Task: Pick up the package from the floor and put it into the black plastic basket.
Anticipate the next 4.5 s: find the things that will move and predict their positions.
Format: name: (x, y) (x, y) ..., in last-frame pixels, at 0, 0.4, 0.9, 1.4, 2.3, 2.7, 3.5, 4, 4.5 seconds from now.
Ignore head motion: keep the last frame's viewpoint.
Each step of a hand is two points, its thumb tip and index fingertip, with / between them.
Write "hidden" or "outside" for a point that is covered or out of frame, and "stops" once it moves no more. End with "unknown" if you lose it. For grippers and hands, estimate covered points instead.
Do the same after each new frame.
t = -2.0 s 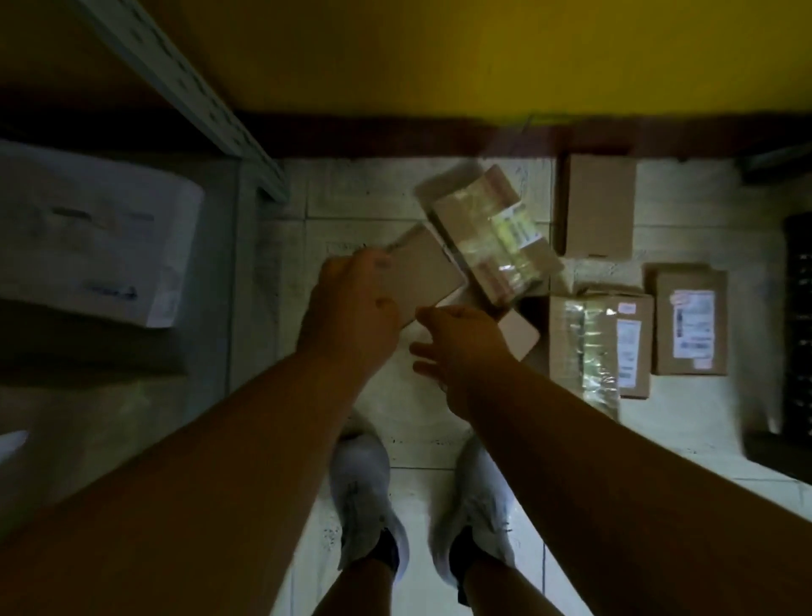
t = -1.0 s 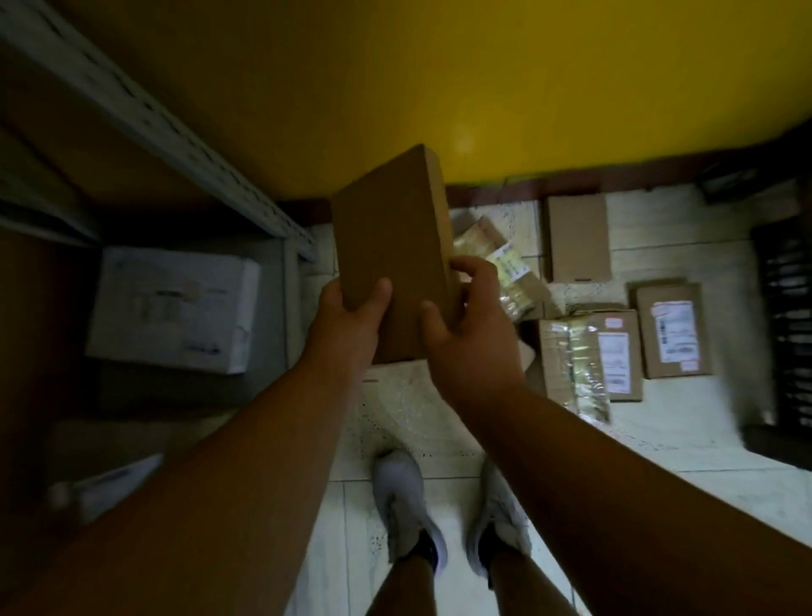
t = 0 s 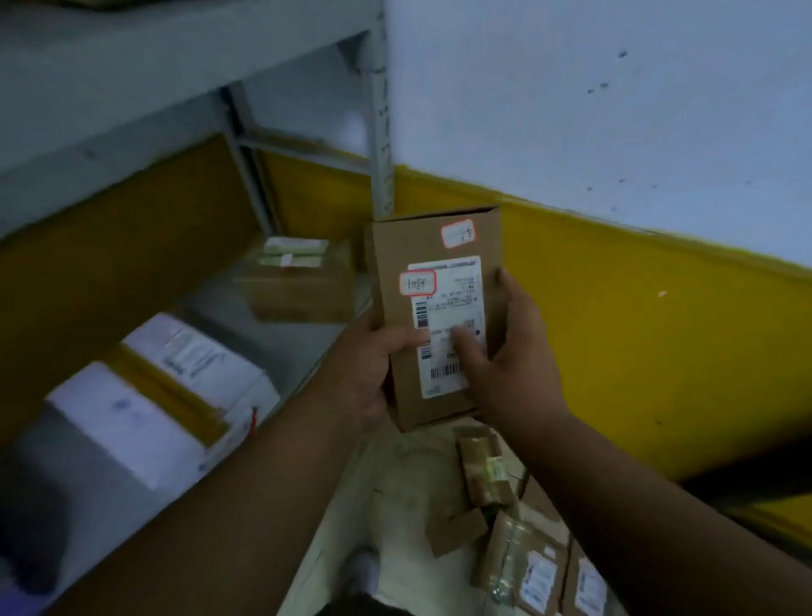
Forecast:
flat brown cardboard box with white label: (439, 318) (299, 592) hidden hidden hidden hidden hidden hidden hidden
left hand: (426, 339)/(432, 309) outside/(282, 549) unknown
right hand: (455, 328)/(497, 271) (346, 550)/(347, 466) unknown

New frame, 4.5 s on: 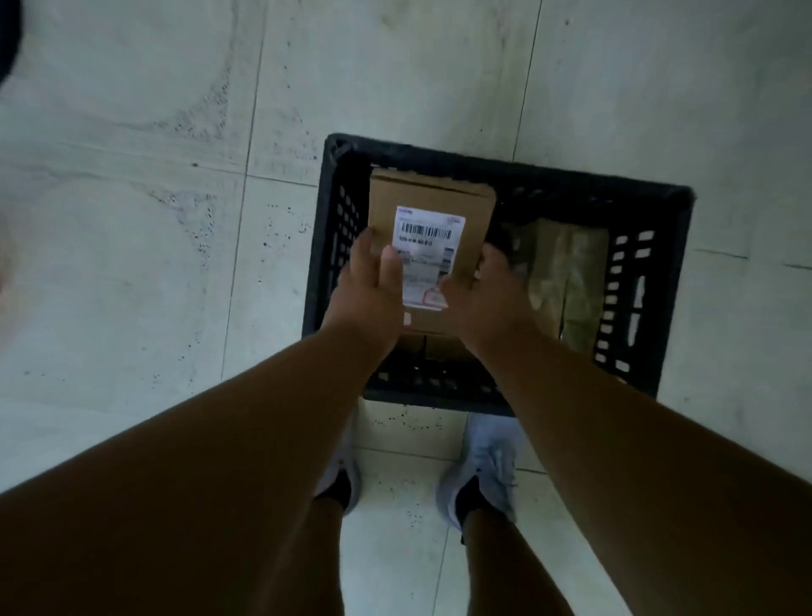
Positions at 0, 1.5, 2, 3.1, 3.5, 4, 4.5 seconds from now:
flat brown cardboard box with white label: (426, 251) (409, 291) (409, 291) hidden hidden hidden hidden
left hand: (400, 236)/(384, 221) (409, 255)/(412, 225) unknown
right hand: (441, 282)/(466, 249) (456, 241)/(477, 195) unknown

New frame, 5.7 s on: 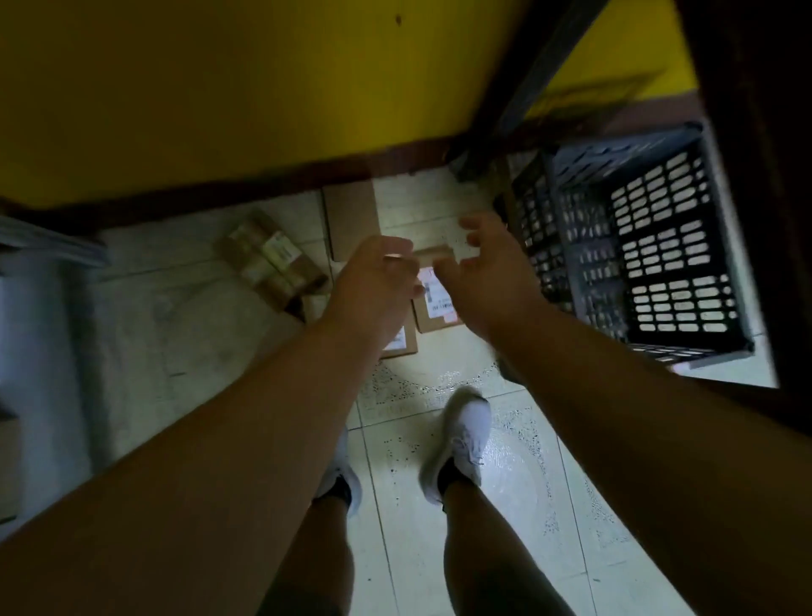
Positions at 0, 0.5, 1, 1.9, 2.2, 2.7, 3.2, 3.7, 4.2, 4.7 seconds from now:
left hand: (409, 264)/(413, 248) (415, 296)/(419, 292) (416, 286)/(413, 291) unknown
right hand: (439, 254)/(461, 213) (435, 293)/(450, 280) (442, 284)/(449, 294) unknown

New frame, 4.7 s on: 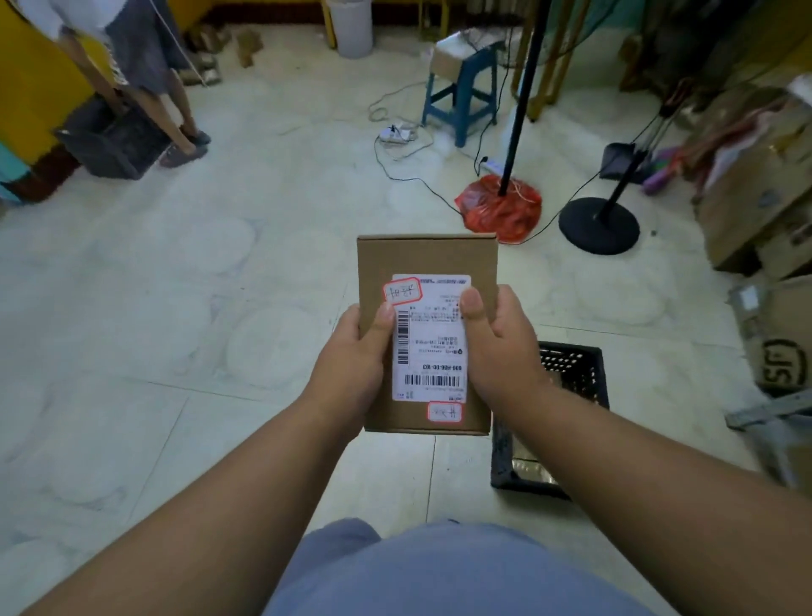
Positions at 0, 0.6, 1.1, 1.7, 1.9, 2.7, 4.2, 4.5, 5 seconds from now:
flat brown cardboard box with white label: (428, 334) (557, 213) (684, 244) (708, 287) (680, 330) (544, 420) hidden hidden hidden
left hand: (389, 298)/(397, 308) (539, 173)/(550, 180) (651, 215)/(678, 208) (700, 253)/(721, 259) (682, 305)/(683, 313) (537, 402)/(546, 404) (765, 293)/(790, 312) outside outside
right hand: (461, 287)/(463, 300) (587, 226)/(606, 217) (716, 264)/(720, 269) (716, 308)/(721, 316) (688, 349)/(688, 360) (542, 420)/(557, 444) (771, 328)/outside outside unknown

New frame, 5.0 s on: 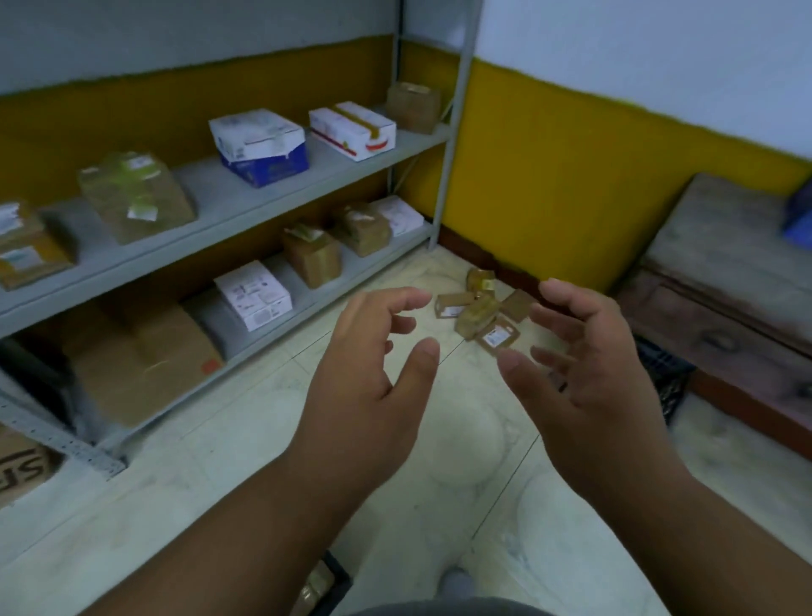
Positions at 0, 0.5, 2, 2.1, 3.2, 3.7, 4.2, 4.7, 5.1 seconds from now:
flat brown cardboard box with white label: (496, 335) (496, 335) (496, 335) (496, 335) (496, 335) (498, 325) (512, 306) (566, 172) (588, 62)
left hand: (432, 334)/(439, 300) (504, 224)/(498, 198) (541, 100)/(547, 90) (546, 104)/(552, 97) (506, 323)/(501, 325) (503, 325)/(501, 327) (504, 298)/(504, 301) (565, 154)/(560, 160) (584, 39)/(581, 49)
right hand: (509, 363)/(537, 292) (544, 227)/(577, 186) (553, 105)/(582, 92) (553, 111)/(582, 99) (507, 333)/(514, 338) (505, 325)/(507, 328) (513, 305)/(516, 309) (569, 172)/(578, 169) (593, 61)/(603, 54)

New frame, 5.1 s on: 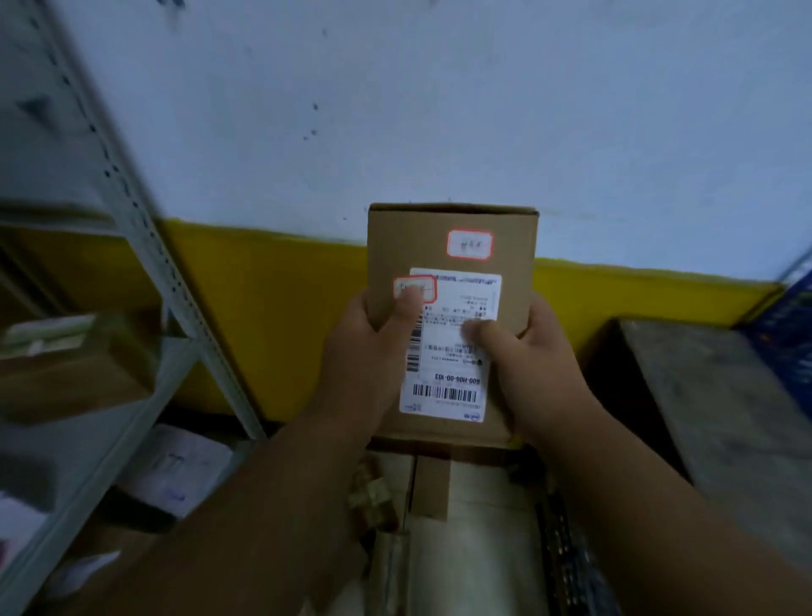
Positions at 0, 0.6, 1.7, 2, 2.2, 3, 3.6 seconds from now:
flat brown cardboard box with white label: (449, 325) (535, 313) hidden hidden hidden hidden hidden
left hand: (416, 284)/(413, 292) (472, 309)/(475, 292) unknown
right hand: (465, 326)/(481, 300) (554, 330)/(582, 304) unknown

